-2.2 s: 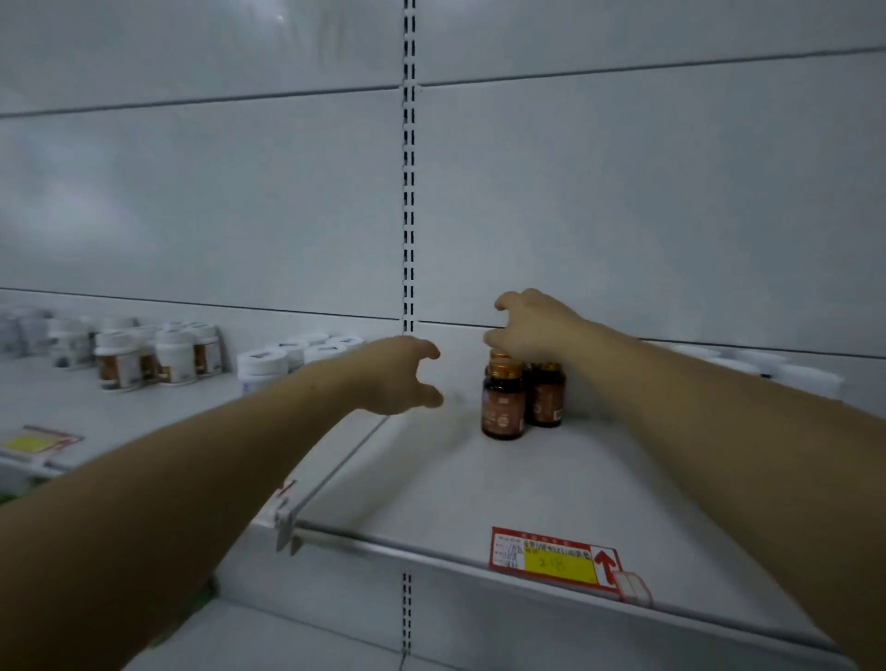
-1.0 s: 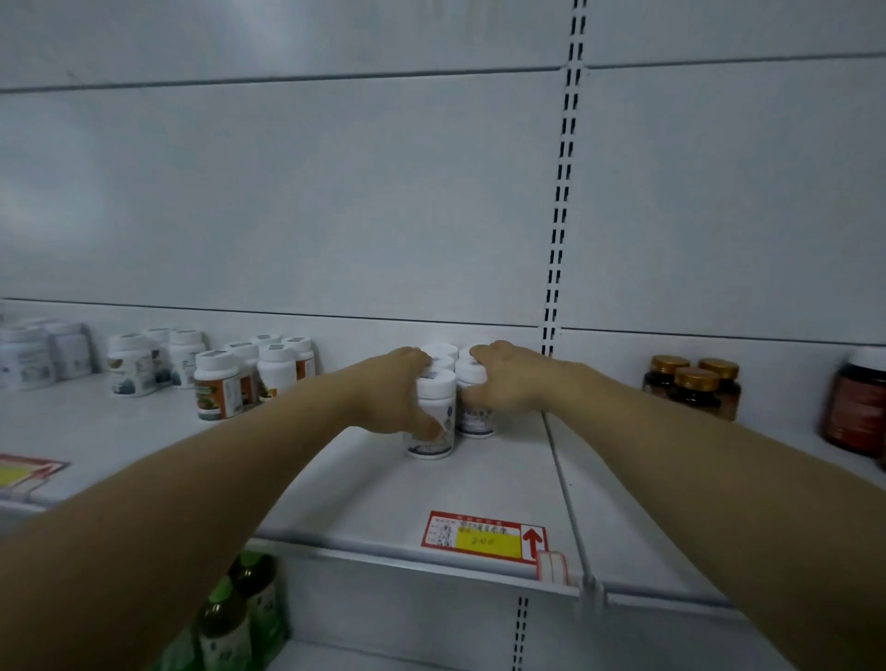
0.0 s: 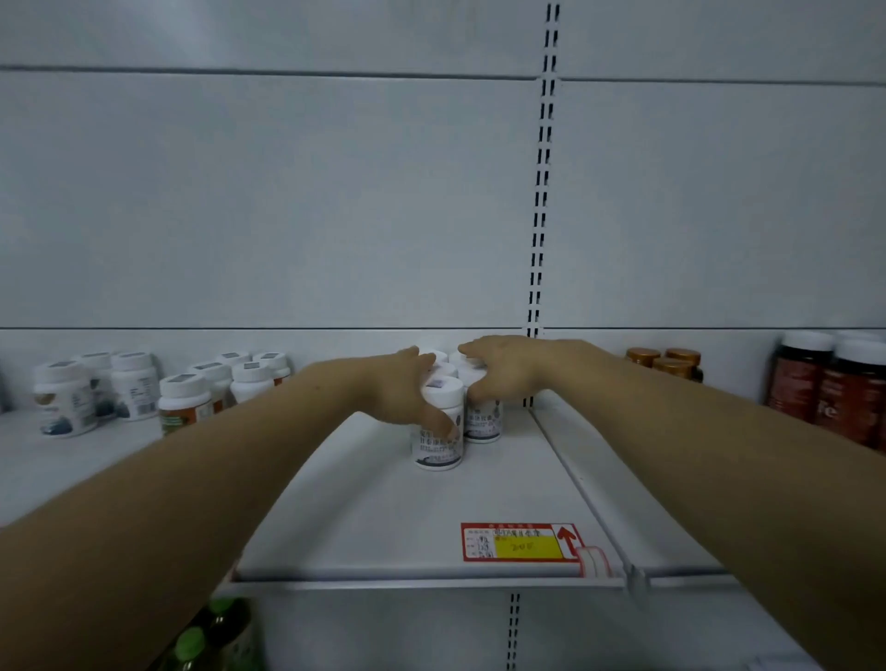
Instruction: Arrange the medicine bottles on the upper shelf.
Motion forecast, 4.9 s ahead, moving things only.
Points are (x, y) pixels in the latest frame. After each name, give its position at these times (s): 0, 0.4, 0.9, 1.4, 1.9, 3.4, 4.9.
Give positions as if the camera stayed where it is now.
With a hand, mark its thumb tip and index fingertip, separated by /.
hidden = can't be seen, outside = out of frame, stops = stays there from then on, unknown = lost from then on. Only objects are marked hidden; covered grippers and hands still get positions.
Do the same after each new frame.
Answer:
left hand: (455, 429)/(445, 376) (454, 427)/(448, 384) (458, 422)/(450, 373) (457, 373)/(455, 369) (462, 374)/(452, 357) (430, 435)/(416, 369) (458, 435)/(424, 352)
right hand: (466, 396)/(466, 363) (461, 392)/(457, 350) (458, 359)/(446, 355) (462, 358)/(457, 364) (459, 360)/(455, 368) (461, 362)/(472, 346) (469, 360)/(466, 362)

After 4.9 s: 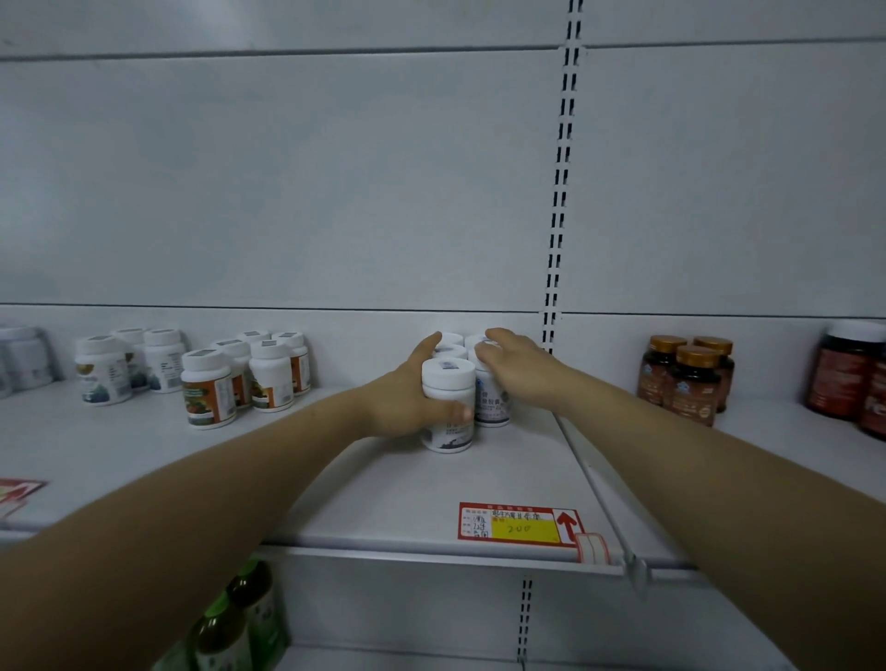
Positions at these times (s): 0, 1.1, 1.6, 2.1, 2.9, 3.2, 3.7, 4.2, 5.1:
bunch of white bottles with orange labels: (244, 376) (244, 376) (244, 376) (242, 376) (252, 376) (251, 376) (271, 378) (272, 378) (271, 370)
left hand: (465, 417)/(435, 334) (257, 403)/(261, 356) (182, 405)/(183, 343) (216, 412)/(242, 355) (230, 413)/(256, 345) (225, 414)/(259, 345) (247, 410)/(259, 334) (251, 403)/(262, 335) (116, 368)/(126, 322)
right hand: (480, 343)/(478, 345) (307, 327)/(332, 301) (239, 382)/(277, 334) (254, 367)/(291, 323) (264, 364)/(288, 331) (263, 367)/(281, 337) (286, 366)/(303, 335) (283, 365)/(305, 344) (185, 329)/(211, 295)

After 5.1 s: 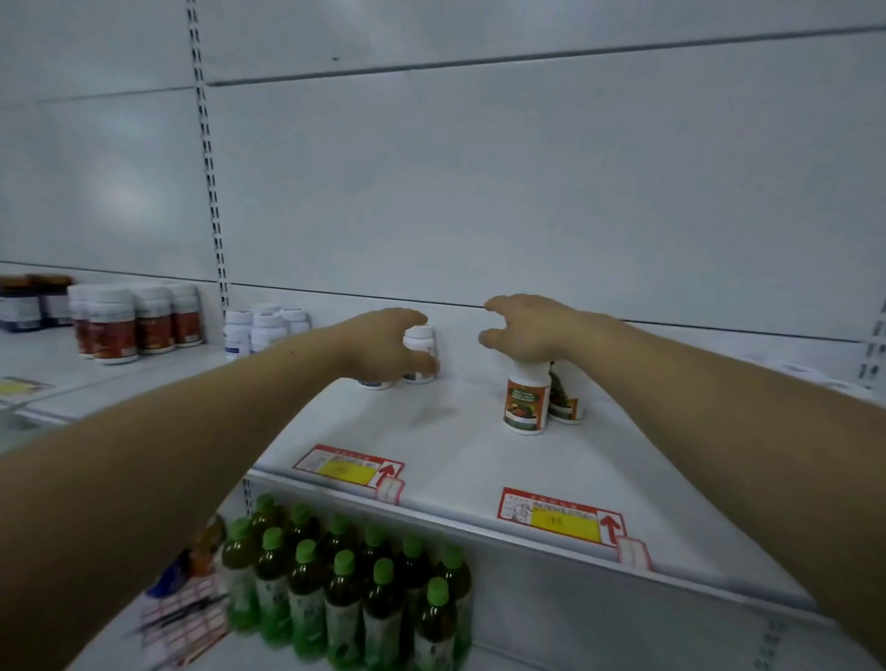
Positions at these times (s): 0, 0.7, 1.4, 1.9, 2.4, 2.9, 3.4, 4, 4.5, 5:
bunch of white bottles with teal and gold labels: (411, 356) (391, 352) (408, 356) (414, 346) stops
bunch of white bottles with blue stripes: (263, 329) (263, 329) (263, 329) (263, 329) (263, 329) (255, 338) (267, 340) (260, 338) (247, 318) (247, 318)
left hand: (437, 362)/(427, 318) (371, 379)/(379, 347) (388, 387)/(401, 350) (342, 351)/(348, 308) (212, 346)/(218, 308) (231, 361)/(258, 327) (247, 361)/(270, 329) (242, 360)/(261, 324) (119, 313)/(141, 280) (62, 321)/(85, 281)
right hand: (477, 329)/(484, 296) (409, 364)/(428, 320) (426, 347)/(440, 328) (383, 307)/(401, 275) (276, 331)/(304, 305) (244, 339)/(281, 310) (263, 335)/(288, 312) (258, 334)/(290, 308) (166, 292)/(208, 259) (79, 288)/(134, 284)

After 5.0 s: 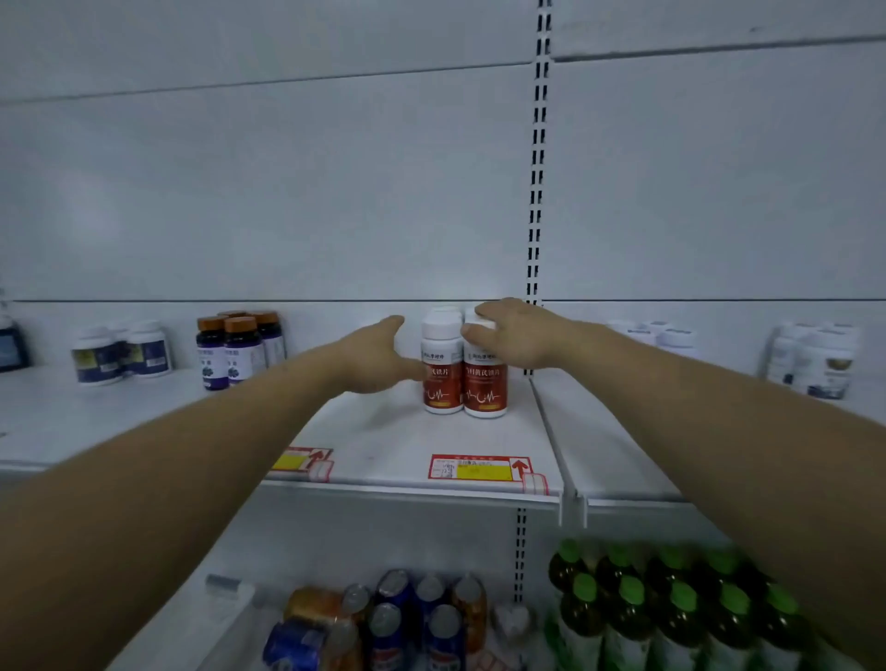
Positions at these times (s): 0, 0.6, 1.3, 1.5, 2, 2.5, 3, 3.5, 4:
white bottle with green label: (373, 342) (373, 342) (373, 342) (373, 342) (373, 342) (373, 342) (360, 353) (342, 351) (345, 349)
left hand: (430, 371)/(401, 315) (463, 375)/(435, 308) (460, 351)/(432, 301) (459, 362)/(438, 309) (453, 356)/(451, 306) (345, 366)/(329, 320) (312, 411)/(319, 378) (307, 410)/(317, 389) (282, 412)/(291, 392)
right hand: (458, 325)/(474, 313) (461, 350)/(476, 307) (468, 300)/(464, 318) (469, 302)/(463, 321) (466, 302)/(467, 295) (394, 308)/(396, 283) (349, 347)/(364, 314) (343, 349)/(351, 324) (347, 343)/(353, 314)

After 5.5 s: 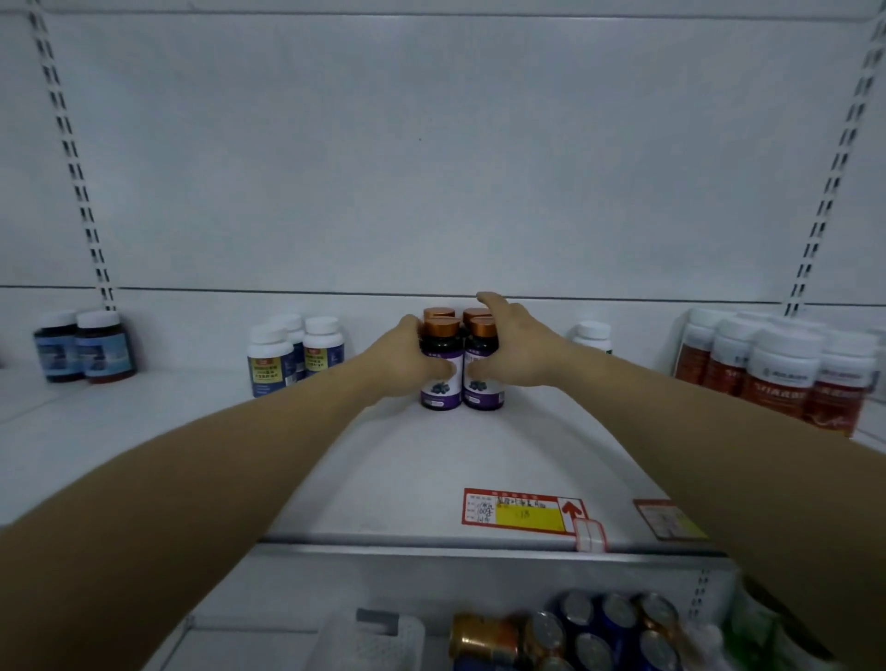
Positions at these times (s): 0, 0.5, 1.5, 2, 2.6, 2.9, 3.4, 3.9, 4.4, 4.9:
bunch of white bottles with navy and gold labels: (293, 353) (293, 353) (293, 353) (293, 353) (293, 353) (293, 353) (298, 357) (307, 357) (320, 345) (320, 345)
left hand: (453, 366)/(433, 332) (458, 369)/(453, 331) (464, 378)/(446, 324) (465, 370)/(435, 305) (300, 373)/(281, 331) (233, 395)/(210, 341) (269, 391)/(276, 348) (276, 389)/(293, 343) (175, 366)/(184, 318) outside
right hand: (467, 367)/(477, 289) (472, 359)/(464, 323) (480, 354)/(473, 328) (470, 324)/(480, 335) (357, 328)/(361, 283) (304, 349)/(320, 310) (319, 348)/(335, 320) (319, 350)/(336, 320) (240, 294)/(265, 262) (56, 340)/(97, 305)

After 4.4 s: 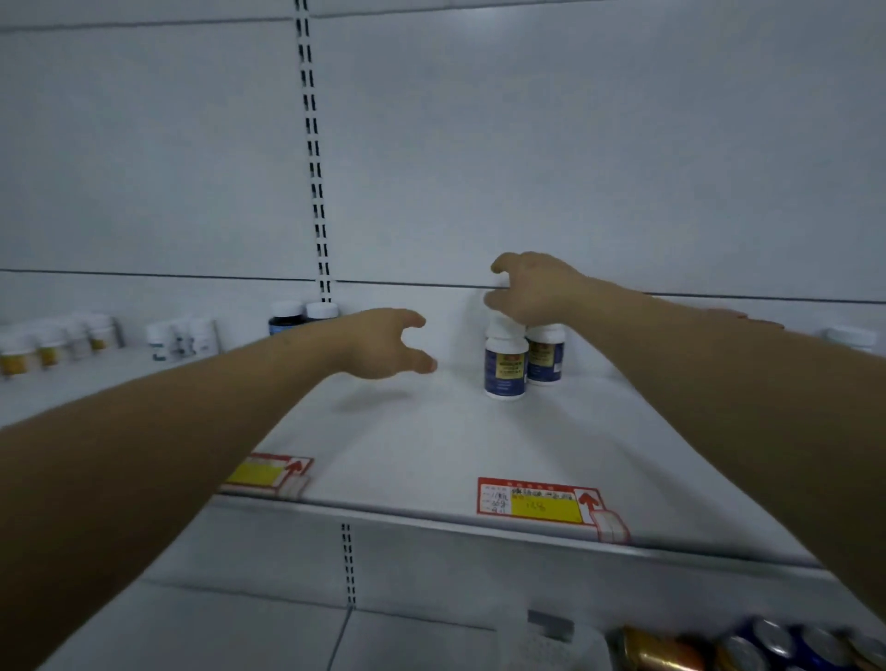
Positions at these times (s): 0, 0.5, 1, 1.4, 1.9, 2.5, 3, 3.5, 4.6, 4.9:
pair of dark bottles with light blue labels: (303, 315) (303, 315) (301, 335) (336, 337) stops
left hand: (439, 360)/(423, 312) (230, 374)/(235, 333) (279, 352)/(276, 319) (317, 352)/(317, 324) (284, 342)/(278, 310) (96, 369)/(113, 339) (143, 354)/(151, 325) (172, 354)/(182, 351) outside outside/(18, 321)
right hand: (483, 290)/(492, 258) (310, 330)/(332, 298) (316, 340)/(331, 307) (348, 326)/(364, 306) (318, 306)/(340, 267) (165, 338)/(199, 302) (178, 347)/(214, 318) (209, 334)/(224, 316) (58, 321)/(95, 289) (73, 329)/(94, 295)

